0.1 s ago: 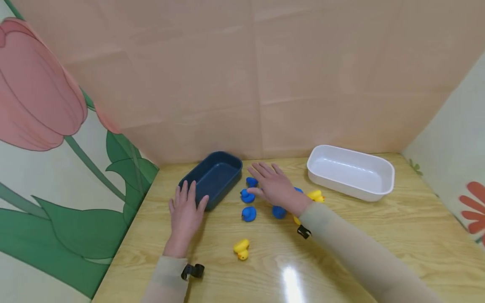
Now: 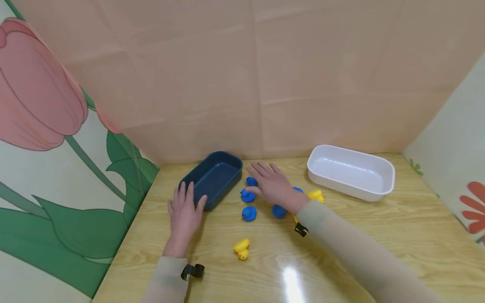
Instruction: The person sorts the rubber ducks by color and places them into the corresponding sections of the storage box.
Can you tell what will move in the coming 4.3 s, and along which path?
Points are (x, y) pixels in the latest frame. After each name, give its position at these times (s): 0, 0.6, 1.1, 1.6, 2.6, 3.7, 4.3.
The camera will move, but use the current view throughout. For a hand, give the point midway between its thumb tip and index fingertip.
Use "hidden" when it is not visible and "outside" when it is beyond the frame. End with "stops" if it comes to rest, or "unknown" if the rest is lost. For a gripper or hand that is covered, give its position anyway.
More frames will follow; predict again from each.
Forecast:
dark blue plastic tray: (211, 179) (211, 179) (211, 179) (214, 178) (230, 173) (241, 166) (242, 166)
blue rubber duck: (252, 181) (252, 181) (252, 181) (252, 181) (262, 188) (264, 194) (264, 194)
left hand: (207, 190) (201, 193) (200, 194) (198, 190) (209, 180) (222, 169) (222, 168)
right hand: (256, 179) (250, 175) (248, 175) (253, 177) (268, 185) (282, 185) (295, 182)

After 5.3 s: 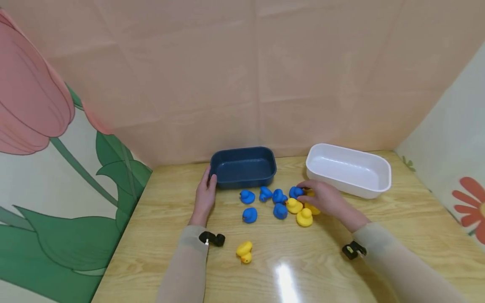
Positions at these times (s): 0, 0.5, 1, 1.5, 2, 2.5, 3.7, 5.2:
blue rubber duck: (296, 193) (295, 183) (283, 170) (269, 165) (264, 164) (248, 176) stops
right hand: (306, 193) (307, 184) (295, 170) (280, 163) (275, 162) (277, 161) (287, 188) (287, 194)

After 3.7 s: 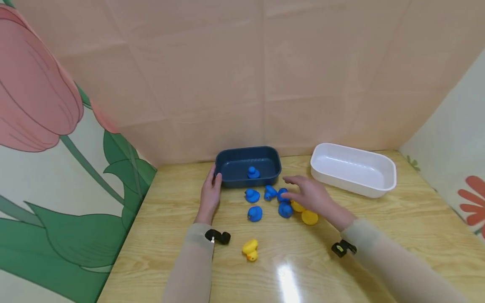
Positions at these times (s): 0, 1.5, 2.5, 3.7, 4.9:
blue rubber duck: (283, 194) (284, 195) (282, 172) (264, 174) (264, 174)
right hand: (292, 187) (291, 193) (290, 171) (278, 161) (283, 179)

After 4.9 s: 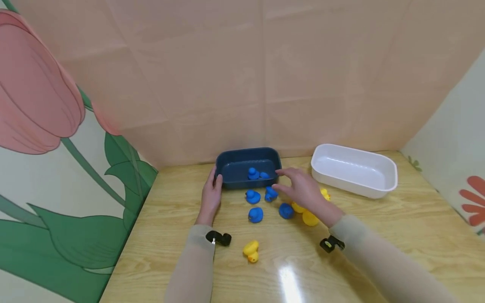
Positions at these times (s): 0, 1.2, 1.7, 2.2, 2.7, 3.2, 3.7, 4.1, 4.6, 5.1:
blue rubber duck: (271, 194) (271, 194) (270, 193) (271, 194) (271, 193) (274, 180) (274, 167) (274, 164) (268, 163) (268, 163)
right hand: (284, 180) (280, 191) (278, 194) (278, 194) (278, 193) (280, 181) (282, 167) (281, 164) (279, 163) (282, 167)

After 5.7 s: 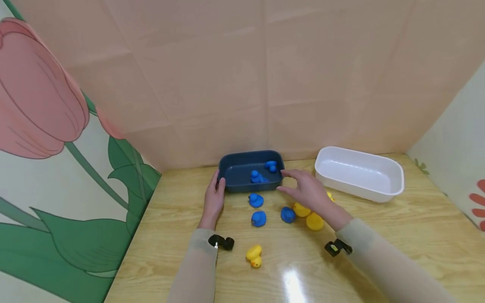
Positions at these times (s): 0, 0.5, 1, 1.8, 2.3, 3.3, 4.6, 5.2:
blue rubber duck: (288, 215) (288, 215) (288, 215) (288, 215) (288, 214) (285, 203) (275, 172) (266, 172)
right hand: (289, 180) (292, 191) (294, 202) (294, 213) (294, 214) (291, 204) (281, 170) (281, 173)

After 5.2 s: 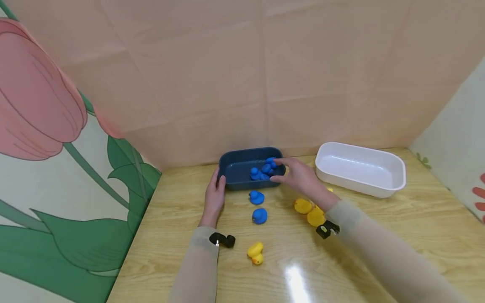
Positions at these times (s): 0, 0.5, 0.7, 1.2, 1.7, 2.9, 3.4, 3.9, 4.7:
blue rubber duck: (260, 216) (260, 216) (260, 216) (260, 216) (260, 216) (259, 216) (260, 217) (261, 199) (272, 167)
right hand: (281, 170) (275, 181) (271, 186) (264, 202) (264, 210) (266, 216) (266, 216) (268, 198) (280, 166)

